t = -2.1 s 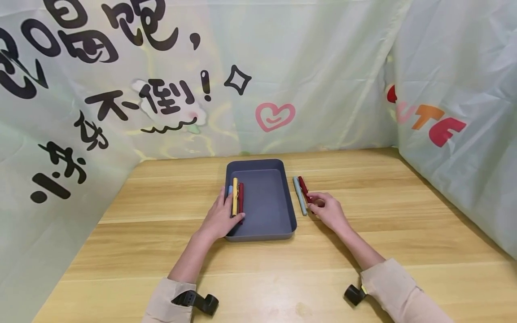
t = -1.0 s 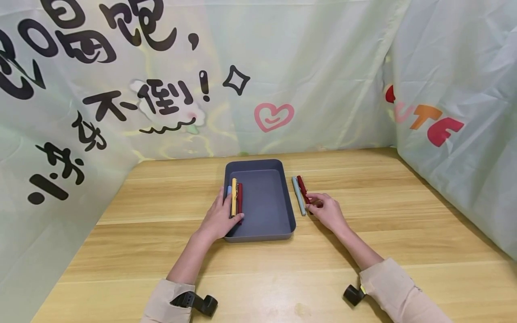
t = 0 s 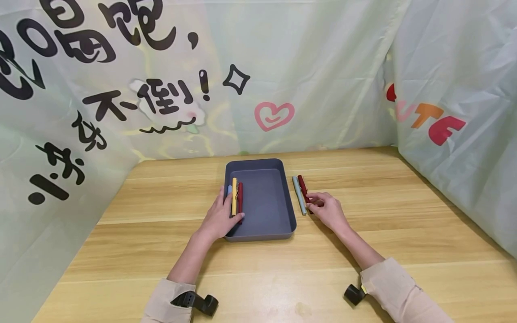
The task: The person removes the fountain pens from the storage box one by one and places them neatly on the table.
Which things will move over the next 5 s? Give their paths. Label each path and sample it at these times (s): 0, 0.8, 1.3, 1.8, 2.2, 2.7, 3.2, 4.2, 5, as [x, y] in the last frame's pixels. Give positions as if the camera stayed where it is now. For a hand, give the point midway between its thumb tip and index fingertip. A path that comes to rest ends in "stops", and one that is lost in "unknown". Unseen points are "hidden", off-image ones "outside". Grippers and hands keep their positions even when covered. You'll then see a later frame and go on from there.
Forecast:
right hand: [312, 202] [312, 198] [295, 198] [272, 198] [254, 197] [244, 201] [242, 208] [247, 211] [247, 207]

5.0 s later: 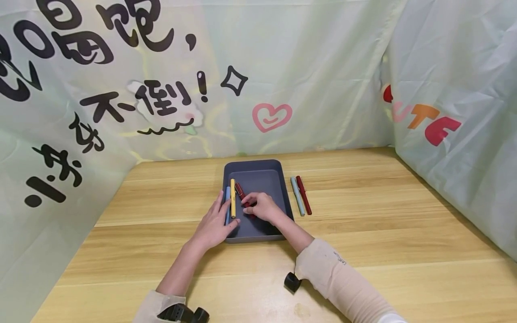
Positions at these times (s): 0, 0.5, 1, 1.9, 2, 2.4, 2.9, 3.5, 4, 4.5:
red fountain pen: [245, 199] [246, 200] [247, 198] [250, 192] [251, 192] [261, 189] [276, 186] [298, 185] [309, 185] [314, 191]
right hand: [246, 208] [247, 206] [248, 204] [250, 201] [252, 201] [263, 198] [279, 194] [301, 192] [313, 192] [318, 195]

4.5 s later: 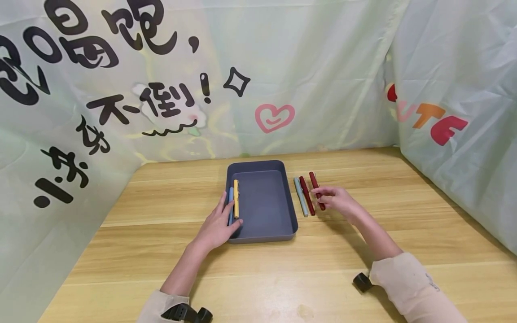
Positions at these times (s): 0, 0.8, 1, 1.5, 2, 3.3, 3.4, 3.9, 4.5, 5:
right hand: [321, 196] [320, 200] [321, 199] [322, 199] [323, 199] [320, 200] [320, 200] [321, 199] [322, 195] [303, 196]

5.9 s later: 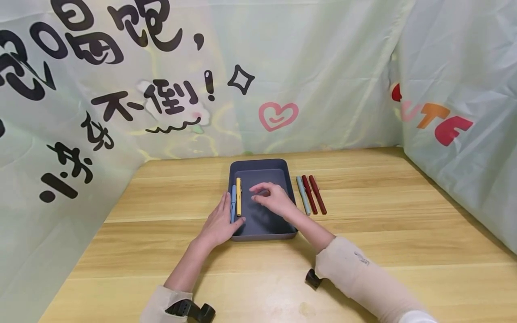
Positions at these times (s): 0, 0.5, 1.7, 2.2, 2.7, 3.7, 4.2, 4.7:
yellow fountain pen: [239, 196] [239, 196] [244, 196] [246, 201] [251, 203] [265, 193] [281, 186] [297, 184]
right hand: [255, 195] [242, 199] [248, 208] [251, 209] [256, 210] [271, 202] [288, 194] [304, 192]

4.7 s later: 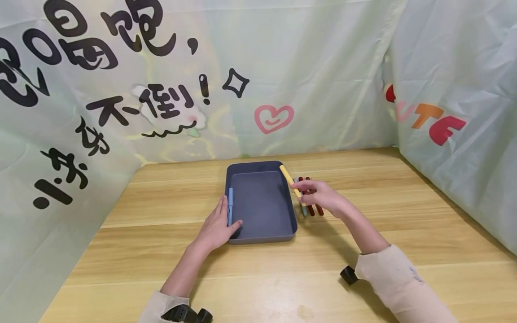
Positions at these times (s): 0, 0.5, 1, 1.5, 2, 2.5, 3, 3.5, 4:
yellow fountain pen: [293, 186] [308, 185] [317, 187] [321, 190] [323, 194] stops
right hand: [300, 193] [314, 193] [324, 194] [327, 197] [329, 200] stops

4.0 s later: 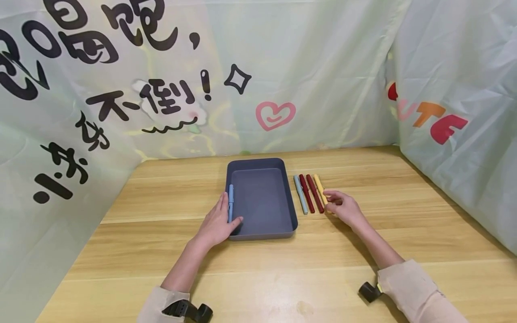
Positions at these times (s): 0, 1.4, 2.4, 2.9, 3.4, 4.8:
blue fountain pen: [231, 204] [231, 204] [231, 204] [231, 204] [232, 203] [244, 205]
right hand: [331, 200] [291, 192] [240, 207] [238, 211] [237, 210] [248, 213]

